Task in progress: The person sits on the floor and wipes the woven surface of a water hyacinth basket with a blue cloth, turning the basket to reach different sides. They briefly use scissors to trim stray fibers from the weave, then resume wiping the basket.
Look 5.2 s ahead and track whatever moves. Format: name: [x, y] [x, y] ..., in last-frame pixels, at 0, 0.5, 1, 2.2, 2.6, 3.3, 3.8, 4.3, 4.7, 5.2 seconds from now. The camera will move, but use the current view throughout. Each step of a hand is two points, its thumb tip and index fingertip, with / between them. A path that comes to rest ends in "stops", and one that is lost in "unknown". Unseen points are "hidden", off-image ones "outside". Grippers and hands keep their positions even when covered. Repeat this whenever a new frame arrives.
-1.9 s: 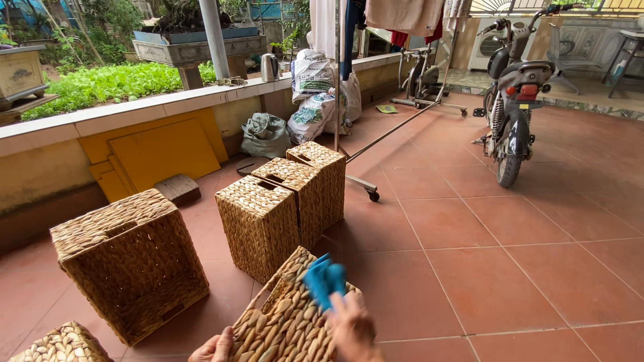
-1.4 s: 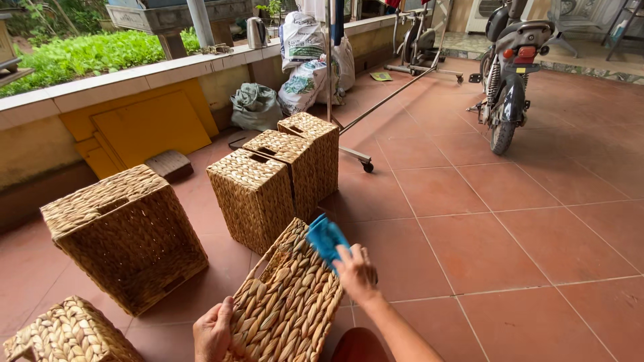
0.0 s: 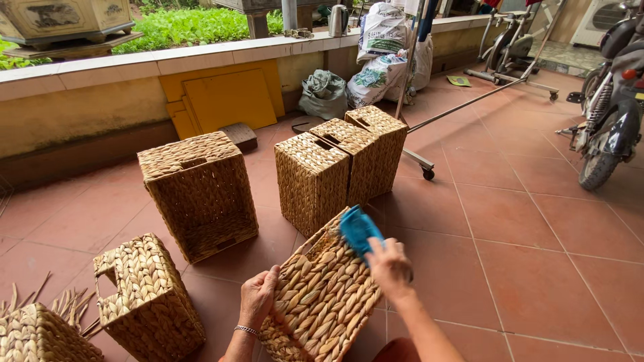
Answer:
blue cloth: [360, 232] [282, 293] [362, 220] [308, 282] [353, 235] [376, 216] [300, 292] [323, 256] [318, 233] [318, 269]
left hand: [276, 267]/[278, 284] [255, 258]/[271, 275] [273, 264]/[280, 271] [262, 264]/[273, 270] [267, 263]/[277, 277] [275, 268]/[282, 280] [267, 268]/[274, 280] stops
right hand: [367, 253]/[368, 244] [298, 319]/[292, 304] [356, 245]/[365, 240] [332, 302]/[328, 292] [350, 264]/[358, 257] [373, 230]/[381, 220] [328, 313]/[319, 300] [327, 290]/[328, 282] [327, 253]/[330, 236] [323, 302]/[325, 290]

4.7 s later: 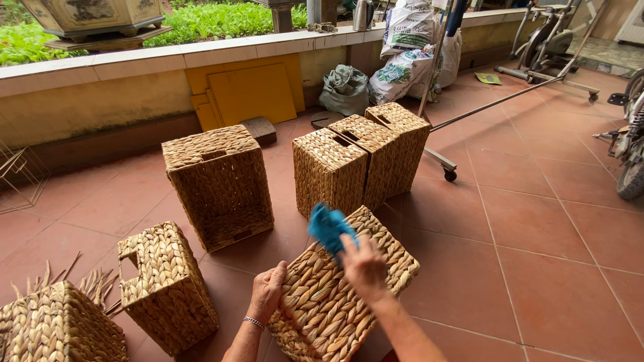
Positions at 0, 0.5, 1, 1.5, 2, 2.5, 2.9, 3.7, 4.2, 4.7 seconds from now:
woven water hyacinth basket: [340, 287] [340, 285] [333, 285] [331, 283] [336, 286] [331, 283] [335, 284] [338, 286] [333, 287] [304, 296]
blue cloth: [332, 230] [331, 267] [390, 230] [294, 300] [388, 219] [336, 267] [372, 238] [370, 237] [364, 253] [388, 261]
left hand: [285, 261]/[289, 278] [282, 262]/[289, 274] [281, 260]/[279, 280] [272, 258]/[279, 270] [284, 263]/[288, 277] [276, 262]/[285, 274] [281, 260]/[288, 271] [283, 265]/[290, 272] [277, 267]/[284, 274] [234, 279]/[244, 281]
right hand: [341, 251]/[345, 234] [334, 300]/[337, 288] [389, 252]/[399, 238] [312, 329]/[309, 309] [382, 242]/[391, 236] [350, 294]/[352, 279] [366, 265]/[373, 263] [363, 264]/[371, 263] [369, 278]/[373, 263] [392, 262]/[391, 256]

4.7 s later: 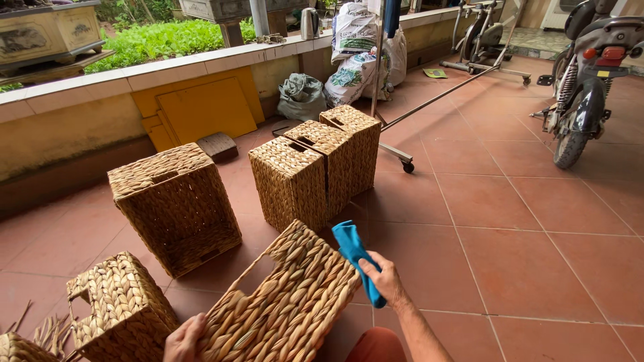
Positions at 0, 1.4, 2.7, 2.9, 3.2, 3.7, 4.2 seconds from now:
woven water hyacinth basket: [279, 307] [255, 344] [291, 339] [296, 335] [293, 344] [296, 336] [293, 342]
blue cloth: [356, 257] [340, 313] [303, 277] outside [320, 264] outside [321, 258]
left hand: [203, 302]/[215, 302] [207, 316]/[217, 328] outside outside outside stops
right hand: [359, 258]/[359, 252] [333, 293]/[330, 294] [309, 292]/[310, 301] outside [328, 278]/[326, 272] outside [327, 279]/[326, 278]

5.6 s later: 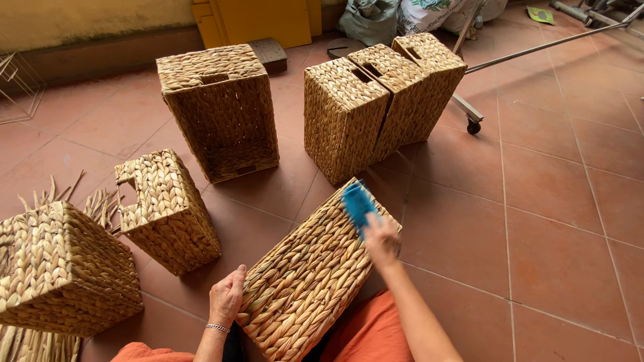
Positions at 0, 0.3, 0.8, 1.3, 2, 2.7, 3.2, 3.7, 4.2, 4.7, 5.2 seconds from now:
blue cloth: [359, 207] [296, 243] [350, 209] [259, 326] [270, 313] [309, 225] [359, 199] [252, 334] [365, 219] [321, 253] [264, 277]
left hand: [243, 265]/[246, 269] [223, 259]/[246, 263] [251, 268]/[252, 275] [243, 263]/[247, 273] [245, 266]/[245, 278] [225, 257]/[250, 275] [238, 262]/[251, 276] [237, 260]/[248, 269] [233, 261]/[242, 269] [229, 262]/[237, 266] [207, 276]/[228, 274]
right hand: [364, 223]/[366, 219] [308, 264]/[304, 268] [356, 225]/[356, 223] [280, 343]/[272, 334] [292, 332]/[288, 325] [313, 245]/[314, 249] [360, 216]/[362, 211] [276, 352]/[266, 344] [363, 241]/[366, 242] [336, 265]/[330, 264] [284, 298]/[277, 289]

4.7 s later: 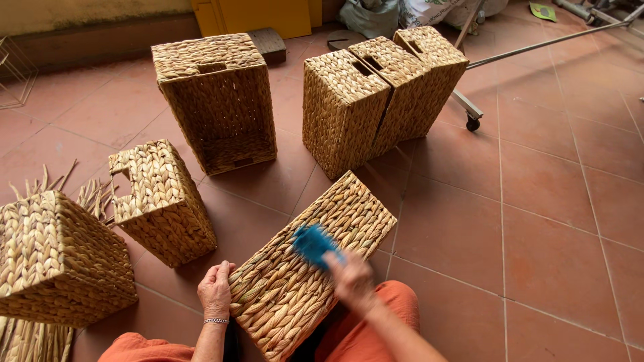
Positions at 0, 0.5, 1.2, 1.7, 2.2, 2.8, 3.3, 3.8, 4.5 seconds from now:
blue cloth: [317, 247] [260, 271] [325, 208] [326, 239] [246, 328] [350, 200] [304, 212] [274, 275] [336, 223]
left hand: [224, 255]/[233, 259] [202, 269]/[224, 266] [215, 266]/[231, 269] [224, 263]/[232, 262] [218, 263]/[230, 264] [215, 262]/[234, 264] [217, 265]/[233, 265] stops
right hand: [332, 260]/[326, 259] [279, 292]/[273, 283] [325, 232]/[325, 226] [341, 255]/[338, 252] [263, 345]/[263, 334] [345, 221]/[346, 219] [315, 224]/[311, 216] [292, 297]/[288, 295] [340, 243]/[341, 248]

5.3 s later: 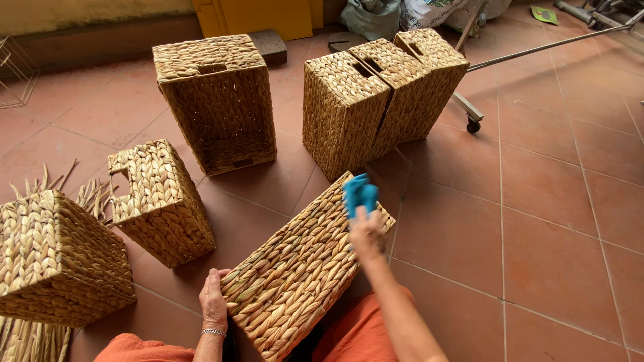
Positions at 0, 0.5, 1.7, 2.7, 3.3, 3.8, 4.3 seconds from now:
blue cloth: [360, 196] [286, 287] [376, 202] [274, 277] [374, 193] [248, 326] [340, 227]
right hand: [352, 217]/[355, 217] [313, 301]/[301, 296] [369, 218]/[377, 207] [293, 295]/[289, 291] [369, 207]/[377, 195] [269, 345]/[262, 337] [341, 249]/[341, 249]

